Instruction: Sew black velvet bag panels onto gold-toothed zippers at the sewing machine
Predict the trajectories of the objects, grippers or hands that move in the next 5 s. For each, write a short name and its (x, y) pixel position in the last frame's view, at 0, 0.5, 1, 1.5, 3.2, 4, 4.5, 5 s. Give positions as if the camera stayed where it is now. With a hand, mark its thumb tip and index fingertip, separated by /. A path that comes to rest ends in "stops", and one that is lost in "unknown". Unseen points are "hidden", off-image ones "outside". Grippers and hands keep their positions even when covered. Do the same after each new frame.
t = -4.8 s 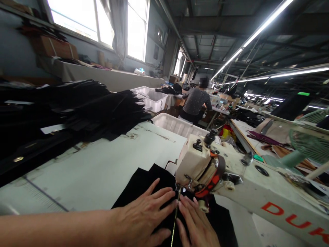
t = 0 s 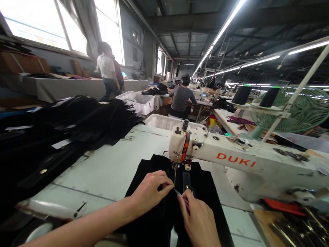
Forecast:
purple thread snips: (183, 199) (294, 157) hidden hidden hidden hidden hidden hidden
left hand: (171, 185)/(174, 189) (172, 166)/(170, 168) (171, 167)/(172, 170) (171, 167)/(173, 169) (179, 184)/(180, 179) (172, 168)/(175, 170) (172, 167)/(175, 169) (170, 167)/(174, 170)

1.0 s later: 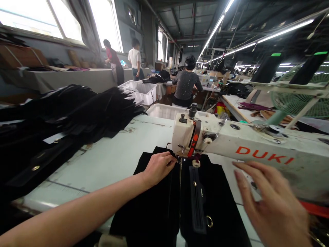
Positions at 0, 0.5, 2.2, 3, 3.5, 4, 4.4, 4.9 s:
left hand: (175, 161)/(177, 164) (175, 161)/(177, 163) (185, 181)/(186, 175) (177, 162)/(180, 164) stops
right hand: (244, 179)/(242, 164) (197, 173)/(195, 172) (187, 180)/(186, 183) unknown

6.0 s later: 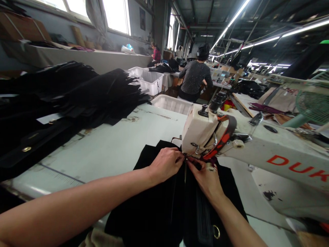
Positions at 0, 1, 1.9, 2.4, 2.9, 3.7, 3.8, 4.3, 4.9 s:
left hand: (182, 158)/(184, 164) (182, 158)/(183, 162) (183, 158)/(186, 162) (183, 159)/(185, 161) (183, 157)/(185, 161) (187, 165)/(190, 166) (185, 162)/(188, 164) (181, 158)/(183, 160) (181, 158)/(184, 161)
right hand: (188, 159)/(186, 158) (190, 159)/(188, 161) (189, 158)/(187, 160) (190, 159)/(188, 160) (190, 158)/(189, 160) (190, 161)/(185, 157) (192, 160)/(186, 159) (197, 158)/(193, 163) (196, 158)/(192, 163)

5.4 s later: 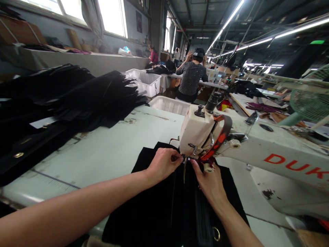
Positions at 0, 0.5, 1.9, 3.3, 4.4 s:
black velvet bag panels with gold zipper: (184, 199) (184, 199) (184, 199) (184, 199) (182, 192)
left hand: (180, 159)/(182, 161) (180, 159)/(183, 162) (180, 160)/(184, 162) (184, 190)/(187, 167) (182, 195)/(185, 170)
right hand: (194, 159)/(190, 163) (191, 159)/(189, 161) (187, 160)/(186, 159) (194, 169)/(189, 169) (194, 174)/(185, 171)

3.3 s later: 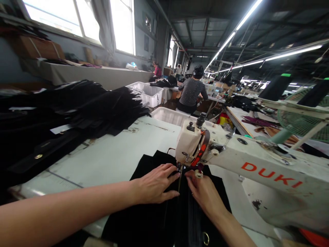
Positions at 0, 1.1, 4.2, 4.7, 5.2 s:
black velvet bag panels with gold zipper: (178, 204) (177, 198) hidden hidden (187, 212)

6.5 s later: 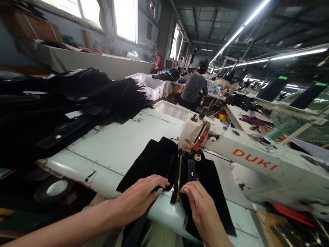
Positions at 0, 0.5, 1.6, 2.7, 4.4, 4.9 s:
left hand: (161, 188)/(169, 187) (161, 187)/(168, 187) (159, 195)/(168, 194) (154, 206)/(173, 202) unknown
right hand: (186, 191)/(179, 195) (189, 194)/(179, 188) (169, 217)/(163, 210) (178, 211)/(173, 198) unknown

